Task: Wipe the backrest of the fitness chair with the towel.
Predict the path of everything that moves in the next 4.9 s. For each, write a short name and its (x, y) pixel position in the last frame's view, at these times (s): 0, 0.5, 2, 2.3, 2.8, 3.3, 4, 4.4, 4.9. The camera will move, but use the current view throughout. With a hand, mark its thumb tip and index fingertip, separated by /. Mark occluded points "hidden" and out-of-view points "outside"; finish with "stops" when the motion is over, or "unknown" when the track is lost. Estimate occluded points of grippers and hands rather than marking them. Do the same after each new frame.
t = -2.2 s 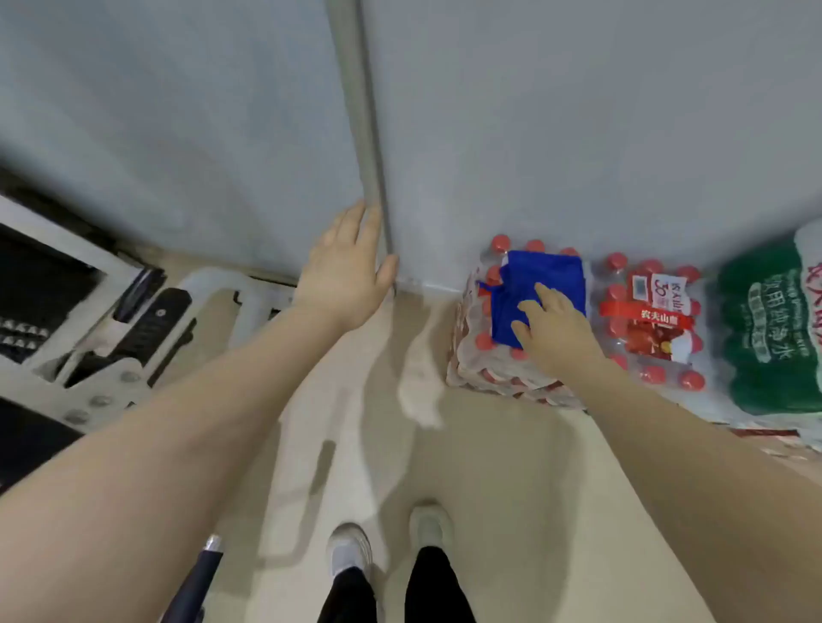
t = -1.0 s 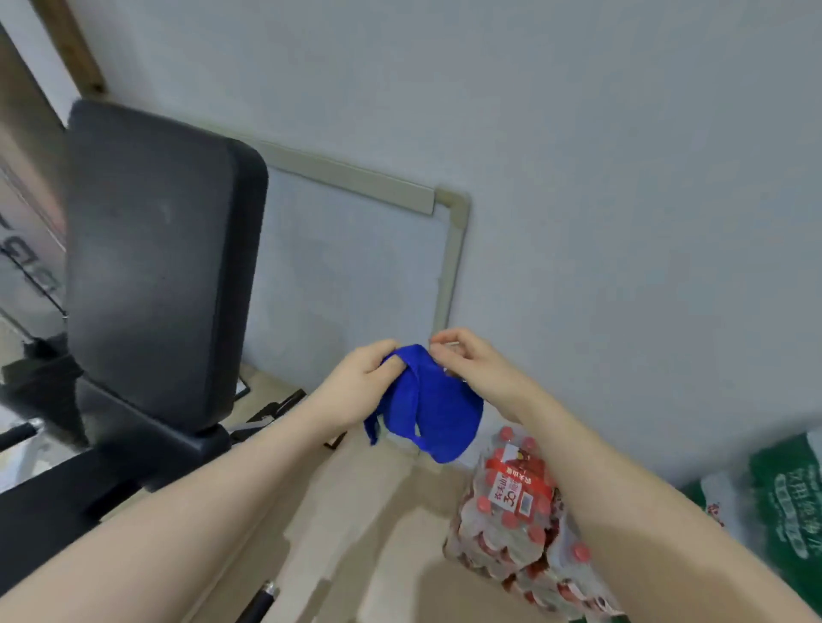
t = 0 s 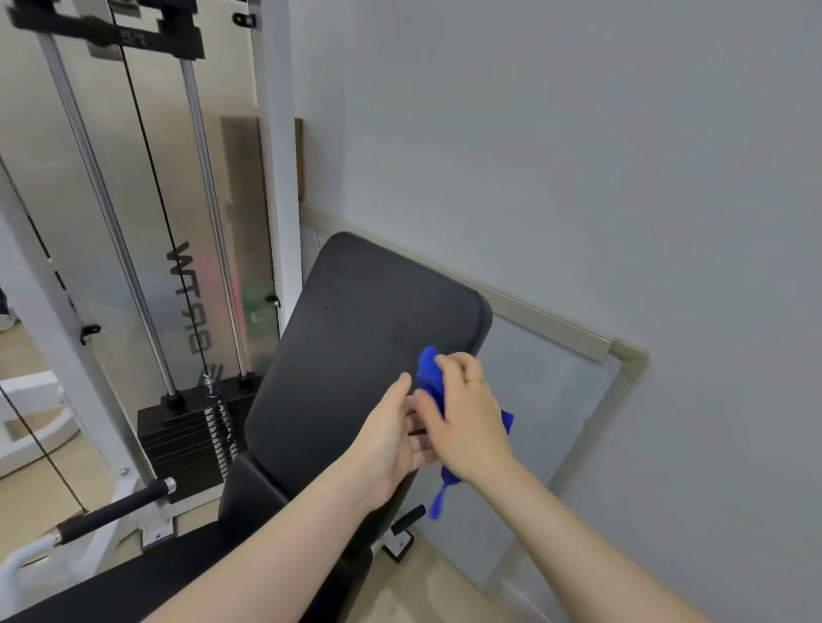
blue towel: (450, 409) (466, 320) (436, 316) (411, 337) (444, 308) (398, 290) (383, 285) (373, 284) (381, 301)
left hand: (415, 377)/(453, 399) (376, 365)/(356, 324) (368, 388)/(335, 311) (359, 386)/(335, 309) (354, 373)/(337, 311) (323, 333)/(300, 286) (320, 328)/(300, 286) stops
right hand: (420, 389)/(433, 360) (474, 322)/(454, 283) (425, 305)/(417, 269) (400, 323)/(387, 296) (425, 300)/(414, 270) (387, 281)/(367, 265) (366, 268)/(355, 253) (345, 266)/(342, 253) (345, 286)/(346, 277)

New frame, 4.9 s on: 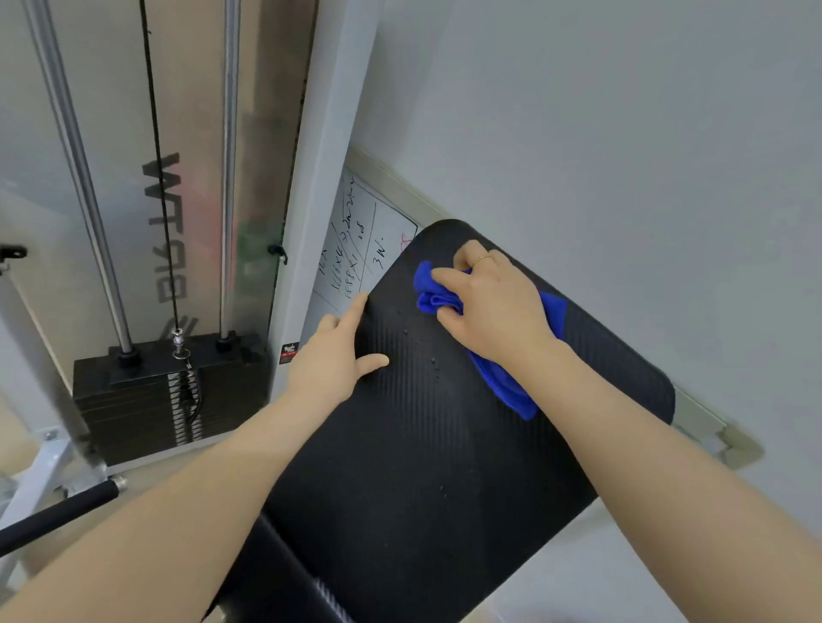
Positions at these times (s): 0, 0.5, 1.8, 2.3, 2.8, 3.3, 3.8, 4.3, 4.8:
blue towel: (491, 334) (444, 308) (470, 351) (551, 374) (560, 460) (574, 500) (562, 457) (514, 463) (488, 489)
left hand: (386, 350)/(360, 286) (387, 350)/(360, 283) (370, 366)/(342, 302) (419, 441)/(400, 391) (442, 499)/(416, 405) (427, 511)/(420, 405) (424, 510)/(419, 406) (396, 463)/(416, 394) (397, 451)/(378, 356)
right hand: (446, 303)/(446, 287) (418, 292)/(404, 260) (431, 317)/(415, 306) (559, 359)/(552, 345) (572, 432)/(568, 415) (585, 471)/(572, 448) (572, 428)/(561, 407) (529, 445)/(519, 425) (499, 466)/(490, 444)

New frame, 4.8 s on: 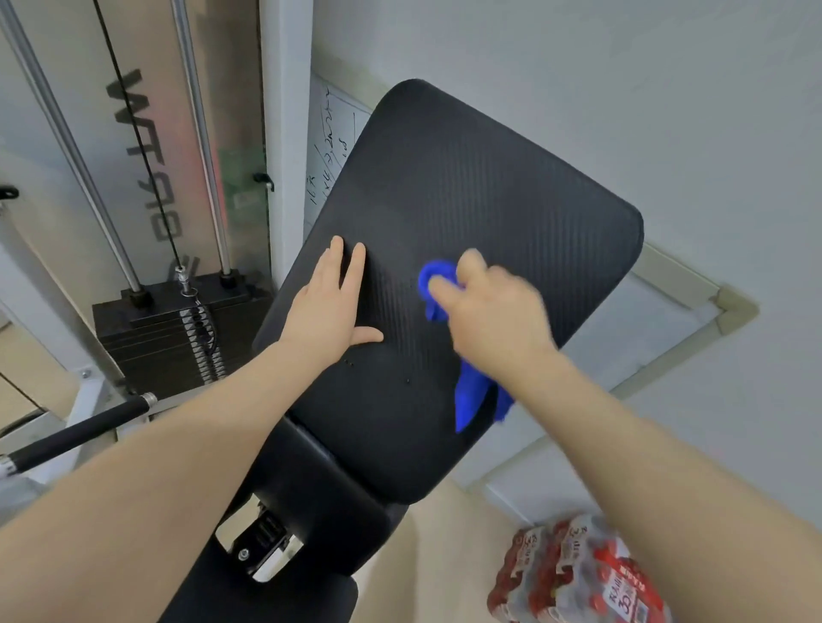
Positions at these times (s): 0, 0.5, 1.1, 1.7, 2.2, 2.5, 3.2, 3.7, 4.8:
blue towel: (467, 347) (446, 351) (438, 264) (429, 243) (419, 238) (378, 299) (380, 216) (355, 260) (369, 292)
left hand: (383, 328)/(355, 239) (381, 331)/(356, 239) (381, 332)/(354, 241) (379, 332)/(322, 263) (318, 294)/(320, 262) (321, 322)/(278, 271) (304, 330)/(285, 268) (312, 365)/(268, 298) (302, 375)/(271, 325)
right hand: (478, 327)/(467, 304) (430, 314)/(416, 290) (431, 226)/(427, 206) (433, 195)/(423, 181) (408, 188)/(404, 180) (337, 270)/(331, 260) (358, 167)/(354, 163) (333, 215)/(327, 205) (352, 268)/(344, 255)

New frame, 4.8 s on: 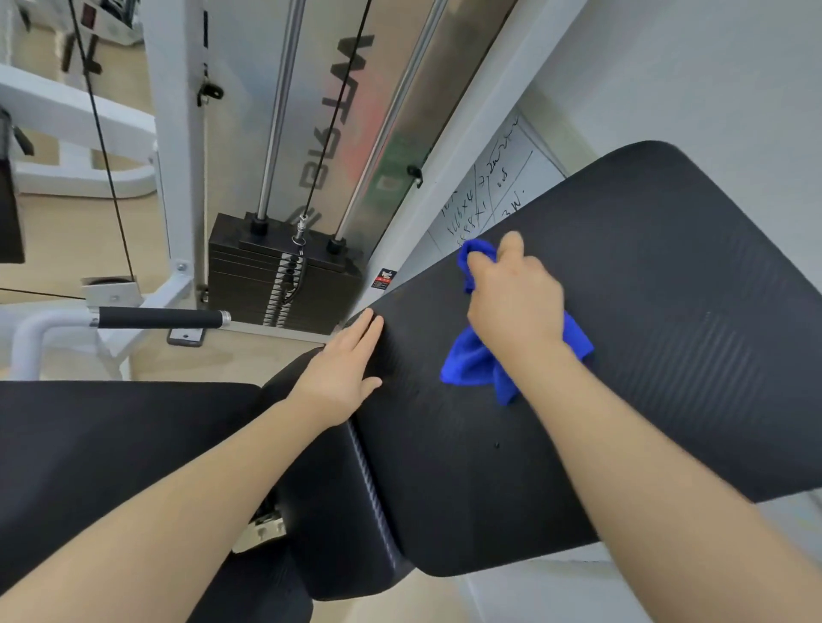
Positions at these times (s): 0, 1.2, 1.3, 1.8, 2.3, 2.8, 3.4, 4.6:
blue towel: (496, 329) (451, 453) (449, 467) (486, 497) (497, 540) (503, 565) (500, 585) (435, 526)
left hand: (381, 374)/(377, 310) (397, 435)/(381, 339) (395, 440)/(383, 341) (424, 459)/(411, 347) (445, 491)/(428, 379) (448, 512)/(438, 398) (446, 521)/(438, 397) (371, 429)/(365, 360)
right hand: (491, 296)/(489, 280) (440, 442)/(441, 421) (432, 460)/(437, 438) (477, 480)/(476, 461) (494, 527)/(490, 498) (508, 559)/(499, 522) (517, 567)/(508, 544) (453, 498)/(449, 481)

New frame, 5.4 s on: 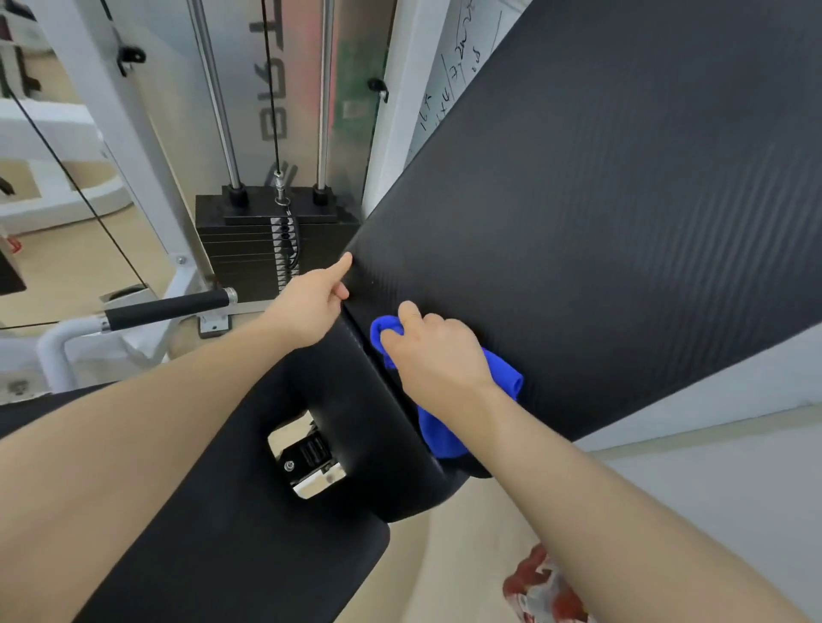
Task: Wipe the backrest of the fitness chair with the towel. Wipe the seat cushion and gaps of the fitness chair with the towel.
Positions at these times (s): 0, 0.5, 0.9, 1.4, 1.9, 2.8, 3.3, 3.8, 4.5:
blue towel: (443, 389) (391, 331) (397, 252) (385, 270) (381, 283) (390, 356) (408, 400) (428, 438) (489, 391)
left hand: (335, 297)/(347, 250) (313, 292)/(332, 248) (308, 298)/(337, 264) (300, 304)/(334, 270) (322, 322)/(322, 298) (325, 320)/(323, 294) (324, 322)/(322, 285) (359, 387)/(337, 295) (380, 380)/(342, 309)
right hand: (414, 349)/(404, 343) (371, 298)/(369, 289) (385, 206)/(378, 196) (366, 251)/(360, 246) (362, 255)/(354, 248) (343, 329)/(341, 328) (374, 384)/(369, 381) (387, 419)/(378, 414) (503, 381)/(492, 362)

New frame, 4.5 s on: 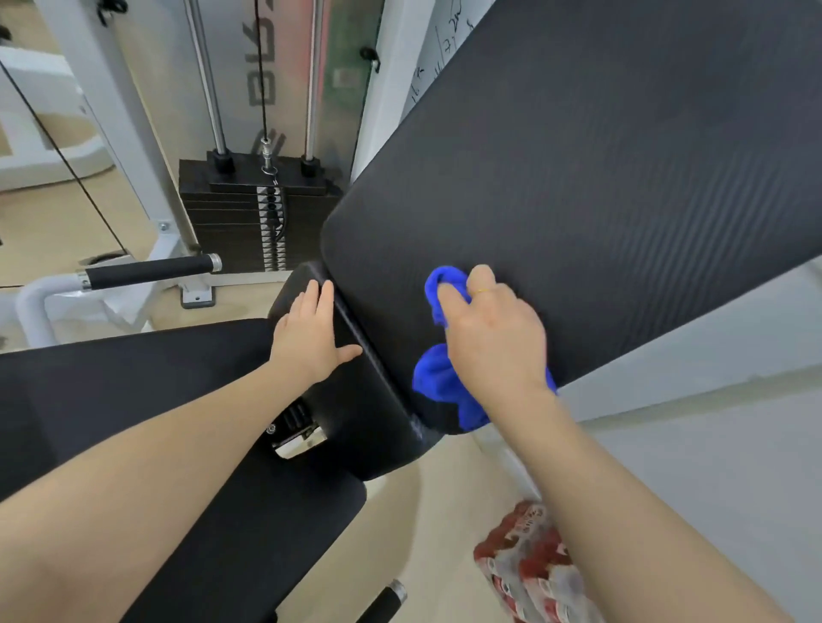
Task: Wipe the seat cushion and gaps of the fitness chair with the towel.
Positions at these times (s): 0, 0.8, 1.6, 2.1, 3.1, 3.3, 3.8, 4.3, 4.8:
blue towel: (462, 353) (486, 402) (443, 433) (395, 384) (317, 289) (346, 317) (332, 317) (320, 300) (312, 293)
left hand: (361, 345)/(326, 276) (386, 414)/(371, 335) (333, 373)/(358, 326) (322, 345)/(290, 274) (323, 344)/(297, 294) (326, 347)/(294, 289) (325, 343)/(287, 283) (290, 349)/(274, 295) (226, 395)/(210, 330)
right hand: (476, 344)/(466, 325) (496, 407)/(482, 383) (433, 421)/(423, 428) (379, 367)/(376, 370) (302, 254)/(300, 268) (340, 315)/(331, 308) (323, 293)/(323, 304) (302, 288)/(299, 293) (283, 260)/(281, 258)

